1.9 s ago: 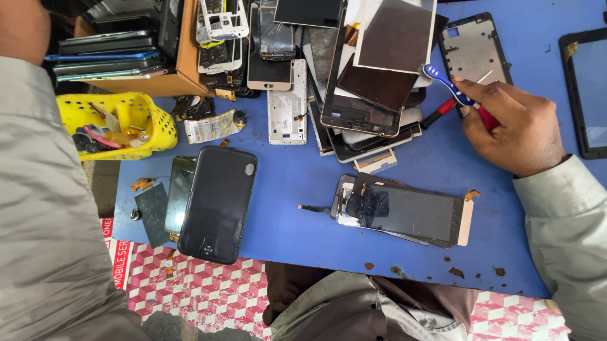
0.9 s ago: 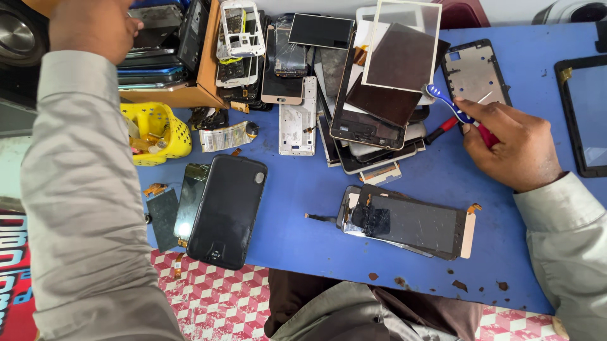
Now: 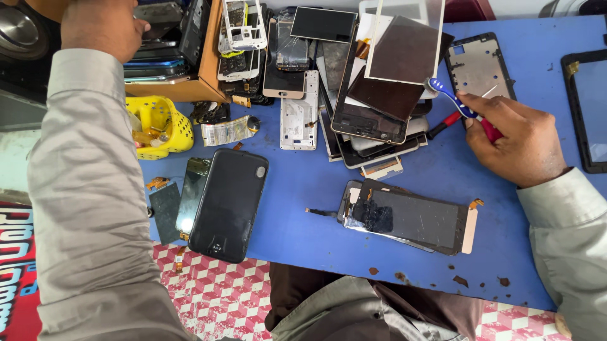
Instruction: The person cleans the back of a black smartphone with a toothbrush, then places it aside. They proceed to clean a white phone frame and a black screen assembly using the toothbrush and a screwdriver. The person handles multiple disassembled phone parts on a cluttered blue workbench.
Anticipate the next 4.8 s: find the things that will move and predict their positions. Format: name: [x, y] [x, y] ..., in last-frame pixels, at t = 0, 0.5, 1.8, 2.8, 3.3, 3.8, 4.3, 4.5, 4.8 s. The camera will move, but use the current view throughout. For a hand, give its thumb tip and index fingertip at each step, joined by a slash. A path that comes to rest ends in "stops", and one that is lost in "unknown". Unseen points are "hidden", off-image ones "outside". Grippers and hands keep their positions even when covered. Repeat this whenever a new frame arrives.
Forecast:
toothbrush with pink figure handle: [465, 109] [465, 109] [519, 87] hidden hidden hidden [568, 103] [550, 112] [518, 132]
black smartphone back cover: [229, 205] [229, 205] [229, 205] [251, 300] hidden hidden hidden hidden hidden
white phone frame with black rim: hidden hidden [447, 122] hidden hidden [485, 113] [507, 102] [496, 105] [469, 129]
left hand: [145, 24]/[131, 11] [140, 18]/[139, 13] [421, 122]/[420, 106] [269, 198]/[252, 173] [107, 259]/[132, 257] [250, 278]/[246, 277] [455, 149]/[451, 114] [469, 155]/[462, 88] [455, 160]/[455, 112]
right hand: [472, 122]/[465, 97] [470, 123]/[463, 95] [521, 103]/[508, 92] unknown

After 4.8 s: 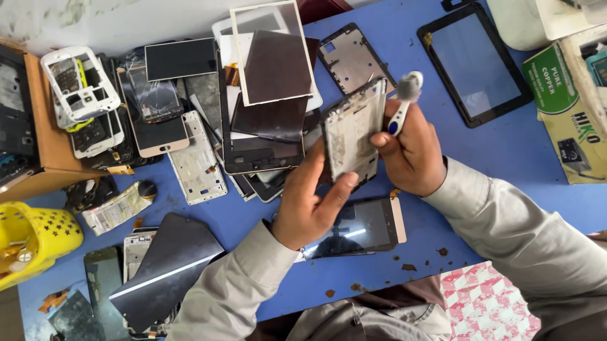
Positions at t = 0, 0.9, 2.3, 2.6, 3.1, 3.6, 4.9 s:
toothbrush with pink figure handle: [397, 120] [350, 146] [350, 149] [353, 151] [364, 106] [409, 60] [407, 78]
white phone frame with black rim: [354, 134] [335, 134] [318, 131] [310, 133] [326, 137] [287, 124] [297, 123]
left hand: [351, 175]/[333, 125] [298, 179]/[332, 114] [278, 158]/[316, 117] [272, 157]/[307, 118] [286, 160]/[320, 123] [257, 157]/[284, 114] [258, 155]/[288, 119]
right hand: [375, 131]/[376, 105] [366, 147]/[339, 141] [374, 145]/[351, 145] [373, 134]/[351, 134] [379, 114]/[361, 109] [411, 69]/[415, 60] [403, 82]/[396, 61]

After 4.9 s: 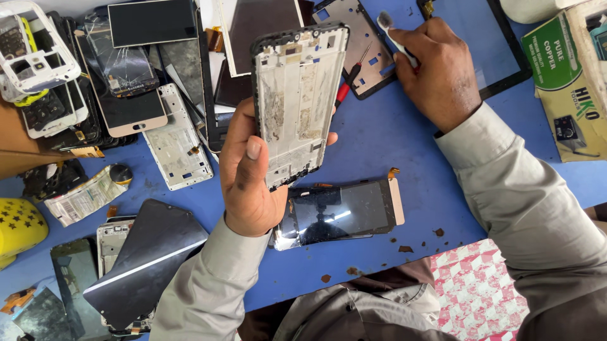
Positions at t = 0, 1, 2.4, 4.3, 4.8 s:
toothbrush with pink figure handle: [406, 53] [388, 70] [397, 117] stops
red and black screwdriver: [343, 91] [343, 91] [389, 62] hidden hidden
left hand: [255, 143]/[284, 100] [255, 142]/[289, 102] [232, 161]/[290, 89] unknown
right hand: [401, 59]/[396, 34] [387, 73]/[380, 59] [395, 66]/[416, 56] unknown

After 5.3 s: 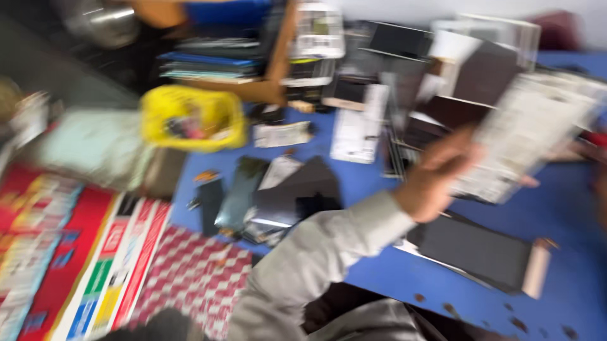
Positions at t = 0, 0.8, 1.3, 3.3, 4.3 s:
red and black screwdriver: hidden [576, 177] [545, 194] hidden [566, 205]
white phone frame with black rim: [526, 133] [503, 131] [514, 125] [497, 141] [493, 143]
left hand: [472, 157]/[495, 141] [486, 157]/[499, 132] [498, 160]/[505, 134] [464, 174]/[471, 144] [477, 164]/[474, 157]

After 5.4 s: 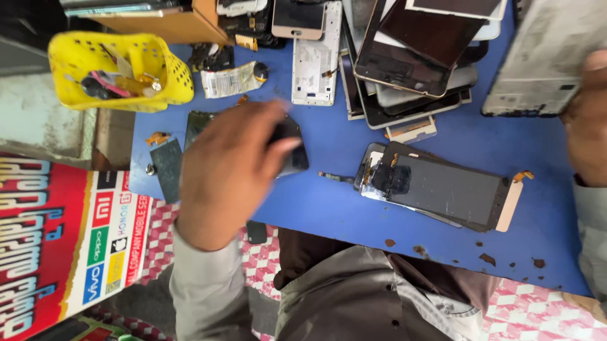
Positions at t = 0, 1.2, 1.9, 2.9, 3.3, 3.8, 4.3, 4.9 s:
red and black screwdriver: hidden [587, 60] hidden [567, 80] stops
white phone frame with black rim: [550, 52] [531, 53] [535, 25] [517, 48] [518, 48] [516, 49] [515, 49] [512, 62]
cracked black phone screen: [289, 152] [399, 43] [456, 66] [412, 90] [411, 89] [401, 92] [395, 89] [389, 91]
left hand: [296, 146]/[281, 112] outside [373, 16]/[381, 17] [356, 19]/[365, 22] [352, 17]/[364, 22] [352, 17]/[364, 25] [350, 12]/[364, 21] [345, 8]/[365, 24]
right hand: [563, 67]/[562, 68] [562, 52]/[574, 59] [544, 80]/[555, 67] [540, 72]/[554, 72] [539, 72]/[555, 73] [541, 72]/[553, 74] [539, 73]/[551, 76] [538, 73]/[548, 75]

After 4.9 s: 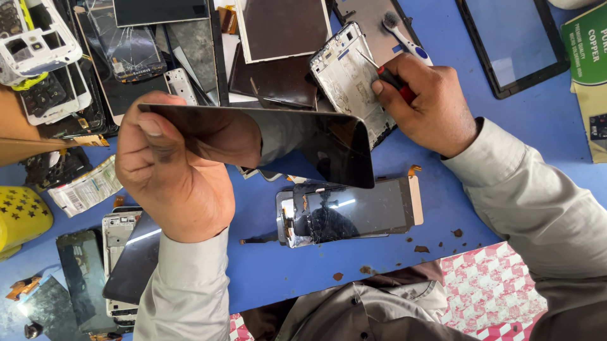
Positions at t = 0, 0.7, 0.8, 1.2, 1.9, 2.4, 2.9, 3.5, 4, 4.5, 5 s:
red and black screwdriver: [399, 86] [400, 86] [400, 86] [399, 89] [399, 91] [398, 90] [399, 88] [410, 90] [416, 137] [403, 207] [419, 206]
cracked black phone screen: [261, 140] [268, 145] [270, 144] [278, 140] [275, 141] [263, 137] [261, 132] [257, 132] [256, 130] [253, 129] [256, 135]
left hand: [144, 125]/[183, 122] [153, 127]/[190, 119] [154, 126]/[192, 120] [164, 127]/[195, 115] [164, 129]/[192, 115] [158, 125]/[186, 115] [156, 119]/[185, 113] [151, 120]/[183, 115] [157, 122]/[184, 115] [154, 121]/[179, 112] [155, 123]/[179, 115]
right hand: [377, 86]/[385, 83] [378, 87]/[386, 84] [378, 86]/[387, 83] [378, 89]/[384, 85] [378, 90]/[384, 86] [377, 90]/[382, 85] [377, 88]/[379, 66] [411, 67]/[396, 39] [402, 190]/[436, 76] [398, 225]/[385, 202] [381, 176]/[396, 173]

